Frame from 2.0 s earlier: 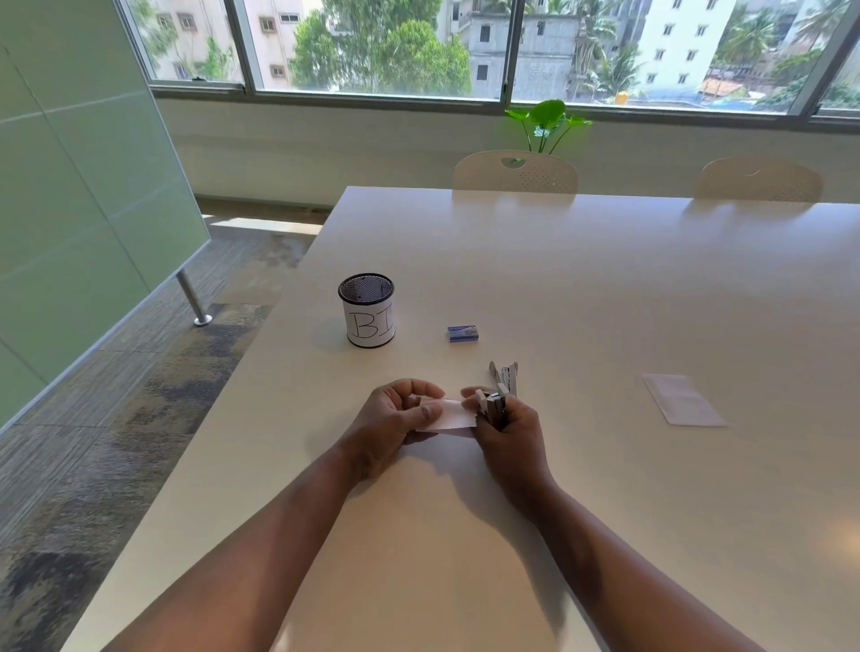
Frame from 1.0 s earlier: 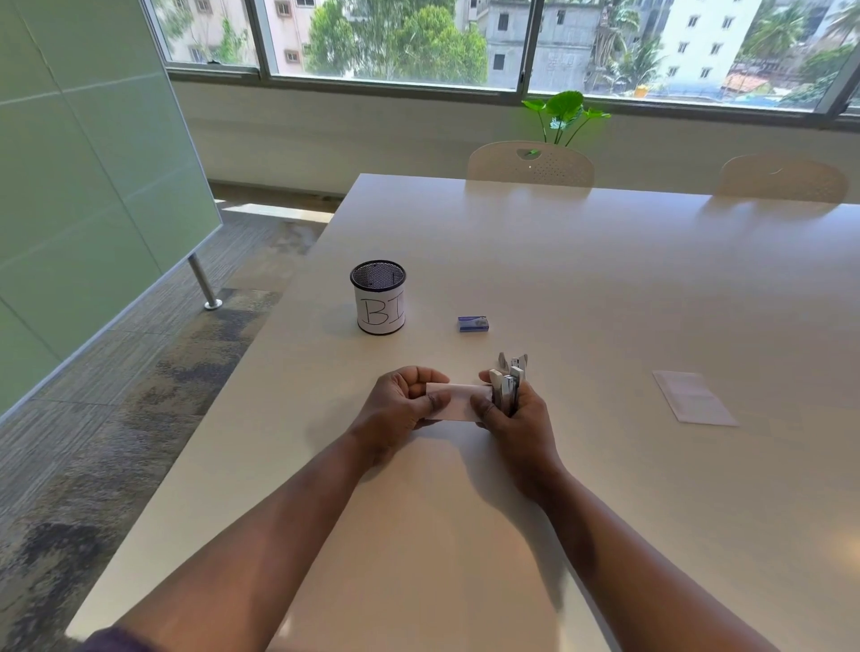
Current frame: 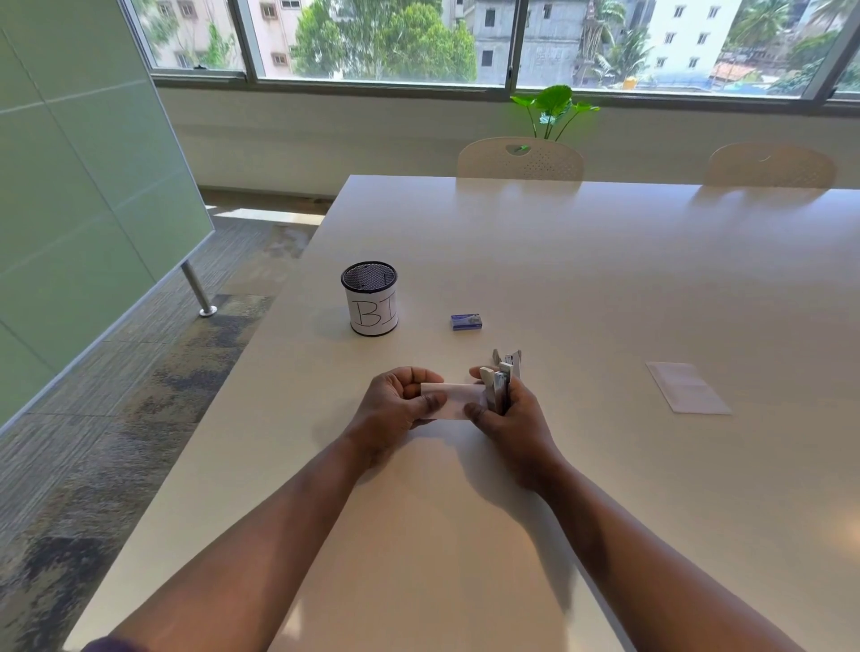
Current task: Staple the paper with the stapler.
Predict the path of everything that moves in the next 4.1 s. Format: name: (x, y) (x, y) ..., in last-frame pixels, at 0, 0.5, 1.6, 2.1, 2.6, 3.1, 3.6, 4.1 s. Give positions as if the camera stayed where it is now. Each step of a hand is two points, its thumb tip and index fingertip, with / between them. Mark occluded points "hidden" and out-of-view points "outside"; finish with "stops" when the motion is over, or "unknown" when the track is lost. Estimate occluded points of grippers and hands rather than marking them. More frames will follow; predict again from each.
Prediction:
small folded white paper: (454, 401) (454, 401) (461, 417) (452, 407) (450, 404) (437, 370) (435, 350) (449, 344)
metal stapler with blue top: (496, 387) (494, 387) (502, 382) (509, 381) (514, 382) (500, 381) (468, 400) (461, 399)
left hand: (441, 399)/(441, 385) (441, 399)/(441, 386) (458, 393)/(453, 400) (433, 370)/(437, 390) (433, 373)/(431, 389) (414, 378)/(401, 362) (418, 365)/(416, 354) (427, 355)/(427, 344)
right hand: (468, 407)/(471, 372) (468, 411)/(470, 373) (464, 404)/(481, 400) (471, 399)/(484, 393) (475, 391)/(489, 391) (476, 388)/(495, 373) (454, 375)/(451, 389) (449, 369)/(447, 369)

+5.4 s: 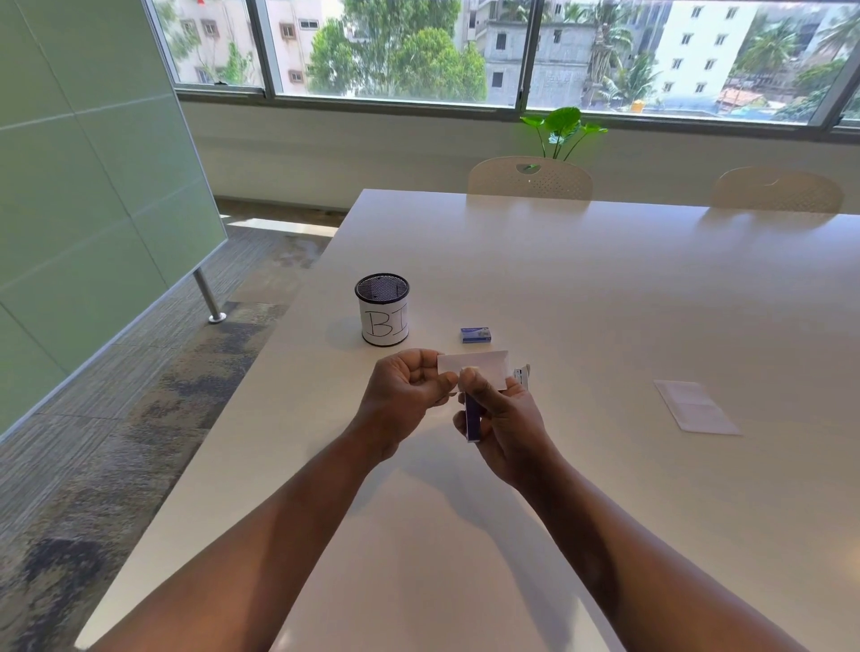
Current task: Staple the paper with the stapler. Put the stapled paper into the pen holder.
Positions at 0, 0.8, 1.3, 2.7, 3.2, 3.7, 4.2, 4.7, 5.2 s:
small folded white paper: (473, 368) (473, 368) (458, 364) (454, 385) (468, 351) (474, 339) (477, 348) (477, 358) (478, 367)
metal stapler with blue top: (472, 407) (472, 409) (479, 409) (571, 387) (577, 392) stops
left hand: (455, 374)/(450, 361) (470, 364)/(476, 367) (438, 357)/(449, 355) (449, 391)/(443, 381) (459, 360)/(459, 352) (445, 351)/(460, 337) (456, 344)/(462, 345) (474, 355)/(462, 349) (476, 358)/(464, 355)
right hand: (462, 376)/(460, 369) (463, 375)/(456, 369) (469, 385)/(465, 385) (562, 376)/(582, 387) (504, 340)/(492, 371) (495, 345)/(484, 345) (506, 343)/(502, 328) (504, 354)/(495, 326) (503, 362)/(491, 329)

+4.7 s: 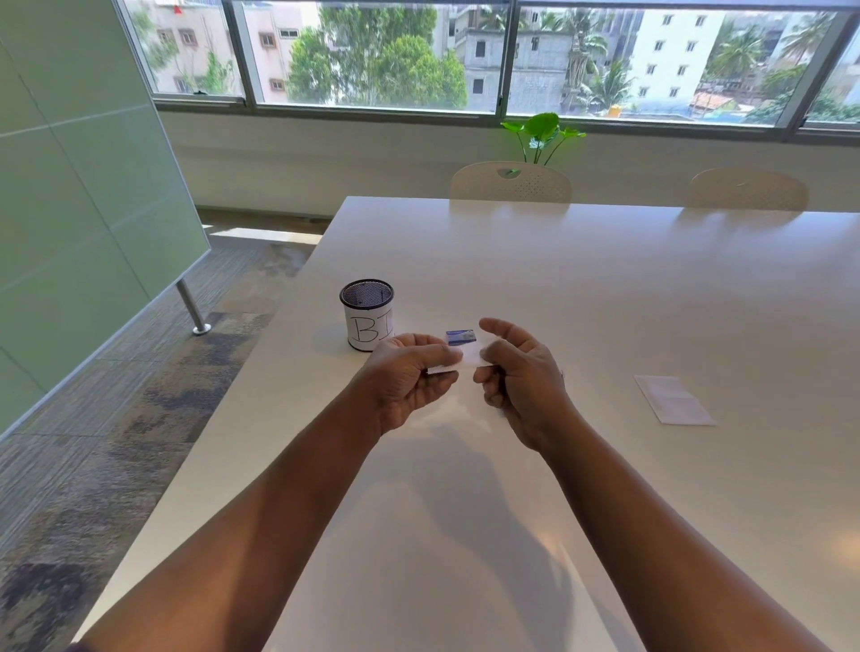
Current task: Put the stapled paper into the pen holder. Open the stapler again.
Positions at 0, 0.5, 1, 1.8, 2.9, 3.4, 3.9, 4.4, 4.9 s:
small folded white paper: (461, 359) (462, 368) (464, 350) (442, 341) (408, 273) (363, 291) hidden hidden hidden
left hand: (458, 356)/(446, 350) (460, 359)/(448, 356) (458, 370)/(446, 338) (446, 362)/(425, 338) (424, 363)/(419, 365) (421, 356)/(416, 361) (420, 355)/(415, 360) (424, 363)/(417, 366) (461, 384)/(454, 388)
right hand: (487, 354)/(478, 327) (486, 362)/(474, 330) (492, 352)/(487, 321) (463, 344)/(479, 317) (440, 272)/(427, 270) (376, 276)/(374, 288) (384, 283)/(370, 285) (466, 347)/(457, 336) (497, 397)/(517, 363)

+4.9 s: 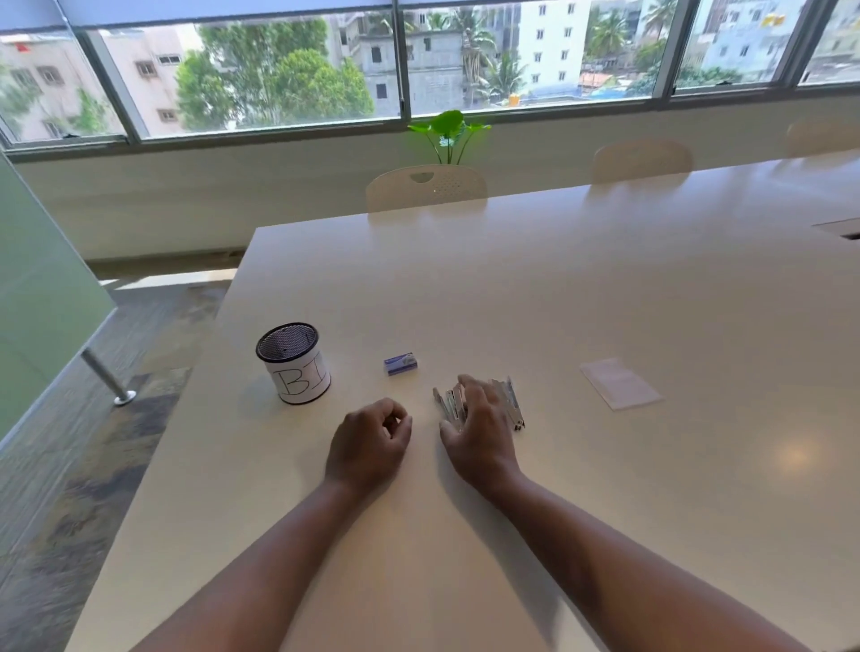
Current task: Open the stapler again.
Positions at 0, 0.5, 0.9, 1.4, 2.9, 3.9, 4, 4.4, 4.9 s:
silver metal stapler: (453, 406) (443, 415) (426, 423) (429, 458) (432, 465) stops
left hand: (408, 419)/(402, 425) (416, 406)/(417, 415) (414, 417)/(422, 412) (398, 406)/(410, 424) (415, 411)/(415, 408) (404, 415)/(413, 407) (405, 415)/(413, 407) (404, 416)/(413, 409) (400, 418)/(402, 394)
right hand: (448, 425)/(461, 383) (444, 430)/(448, 393) (418, 431)/(433, 398) (438, 409)/(443, 426) (416, 457)/(421, 404) (412, 449)/(413, 418) (412, 450)/(416, 428) (409, 449)/(419, 433) (420, 427)/(429, 402)

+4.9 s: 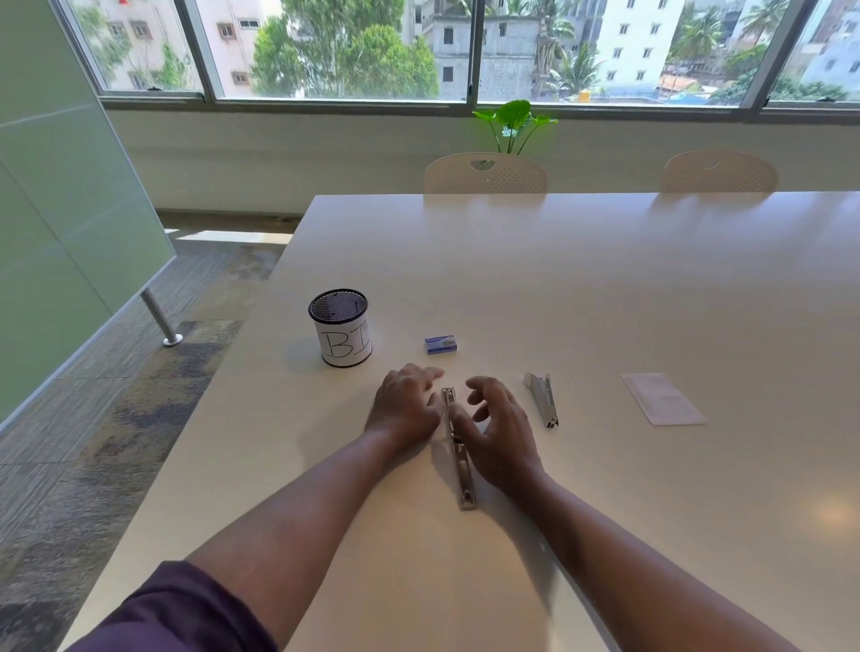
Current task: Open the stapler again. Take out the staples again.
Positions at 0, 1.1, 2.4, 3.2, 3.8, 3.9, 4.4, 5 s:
left hand: (435, 396)/(440, 374) (446, 352)/(434, 333) (445, 345)/(440, 340) stops
right hand: (456, 407)/(467, 384) (462, 349)/(463, 332) (464, 352)/(460, 342) (465, 344)/(465, 350) (464, 343)/(467, 354) (462, 344)/(466, 354) (460, 344)/(464, 350) (454, 365)/(456, 358)

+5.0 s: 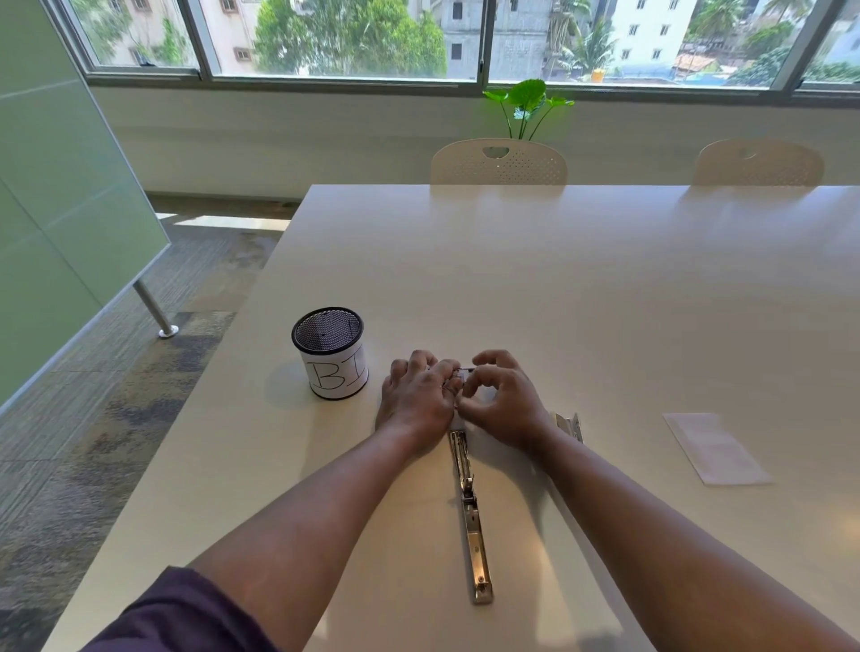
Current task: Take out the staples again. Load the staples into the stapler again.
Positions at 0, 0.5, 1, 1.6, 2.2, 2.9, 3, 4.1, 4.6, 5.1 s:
strip of staples: (460, 401) (463, 406) (463, 406) (463, 406) (463, 406) (463, 406) (463, 406) (468, 408) (460, 433) hidden
left hand: (459, 375)/(456, 364) (458, 373)/(456, 361) (461, 374)/(458, 363) (463, 379)/(458, 359) (459, 381)/(433, 390) (452, 380)/(437, 392) (451, 380)/(436, 391) (436, 409)/(432, 406) (457, 438)/(456, 417) (451, 440)/(449, 443)
right hand: (465, 400)/(468, 393) (478, 380)/(475, 370) (475, 376)/(468, 375) (469, 380)/(476, 352) (468, 383)/(473, 370) (470, 387)/(470, 374) (470, 388)/(470, 375) (469, 413)/(470, 417) (464, 438)/(462, 439) (492, 465)/(470, 445)

